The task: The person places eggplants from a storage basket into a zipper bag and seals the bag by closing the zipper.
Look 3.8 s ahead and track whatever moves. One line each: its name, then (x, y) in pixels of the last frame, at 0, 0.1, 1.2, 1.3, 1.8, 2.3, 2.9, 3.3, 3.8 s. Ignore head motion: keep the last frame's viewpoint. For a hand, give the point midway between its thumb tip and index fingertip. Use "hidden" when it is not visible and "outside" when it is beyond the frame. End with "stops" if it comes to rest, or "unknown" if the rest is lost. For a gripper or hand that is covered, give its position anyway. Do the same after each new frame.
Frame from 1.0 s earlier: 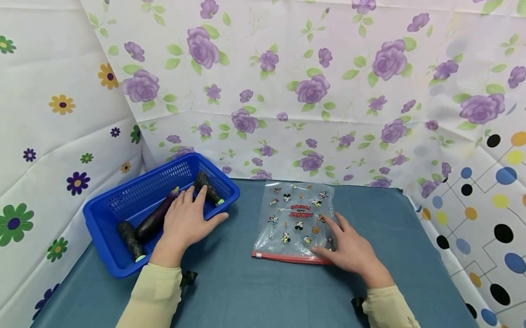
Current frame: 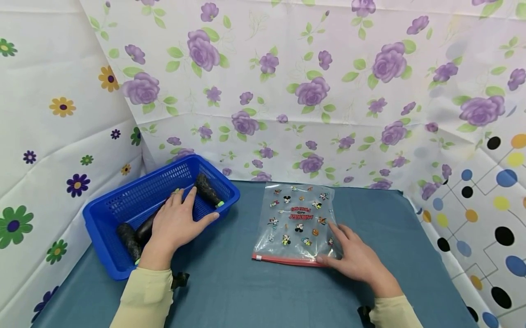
left hand: (205, 199) (204, 199) (199, 198) (198, 199) (193, 201) (188, 204) stops

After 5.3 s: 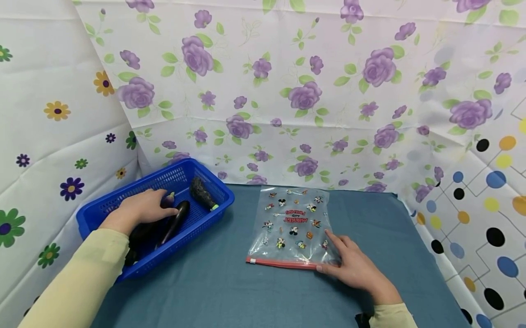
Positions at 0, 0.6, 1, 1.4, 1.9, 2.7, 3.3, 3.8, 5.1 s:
left hand: (172, 200) (169, 205) stops

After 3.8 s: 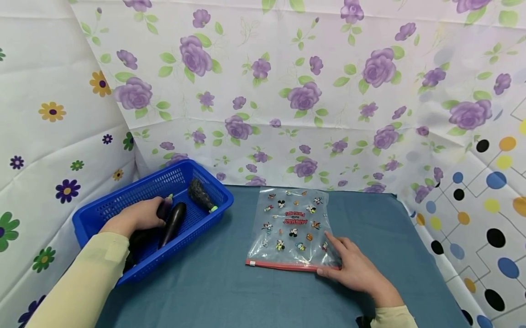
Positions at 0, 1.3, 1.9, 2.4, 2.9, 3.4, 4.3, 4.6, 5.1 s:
purple eggplant with green stem: (151, 221) (152, 219) (153, 216) (157, 211) (160, 207) (163, 204) (172, 196) (174, 194) (179, 192)
left hand: (164, 212) (166, 209) (166, 204) (170, 199) (171, 195) (174, 191) (182, 185) (184, 182) (189, 180)

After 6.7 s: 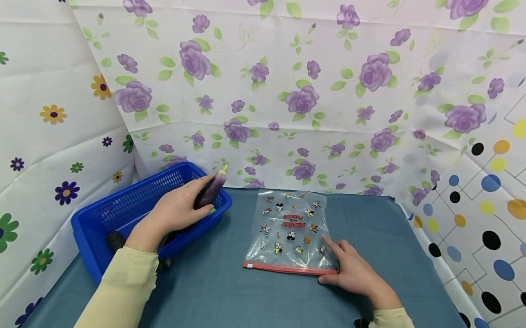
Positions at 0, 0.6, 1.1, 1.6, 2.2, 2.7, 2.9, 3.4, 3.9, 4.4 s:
purple eggplant with green stem: (203, 200) (213, 203) (223, 210) (230, 217) (234, 224) stops
left hand: (212, 190) (219, 195) (230, 201) (237, 210) (240, 216) stops
right hand: (315, 254) (315, 254) (315, 253) (315, 254) (314, 256) (317, 261) (317, 262) (315, 264) stops

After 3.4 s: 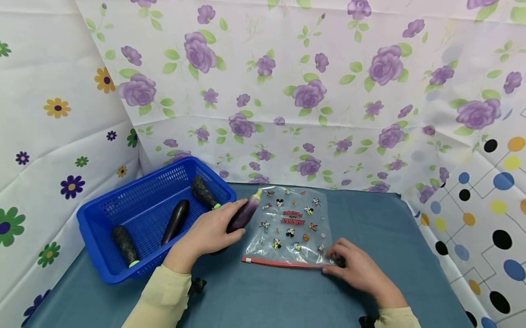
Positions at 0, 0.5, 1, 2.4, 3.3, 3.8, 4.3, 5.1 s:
purple eggplant with green stem: (237, 220) (236, 219) (235, 219) (236, 220) (239, 222) (240, 224) (245, 227) (262, 241)
left hand: (244, 214) (244, 213) (242, 213) (243, 213) (246, 215) (248, 217) (251, 220) (267, 235)

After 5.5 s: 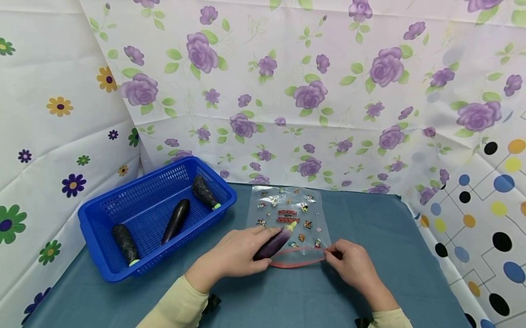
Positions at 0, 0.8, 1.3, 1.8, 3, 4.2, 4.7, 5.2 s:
purple eggplant with green stem: (268, 248) (273, 262) (272, 266) (270, 267) (265, 266) stops
left hand: (273, 243) (281, 257) (281, 262) (279, 264) (274, 262) stops

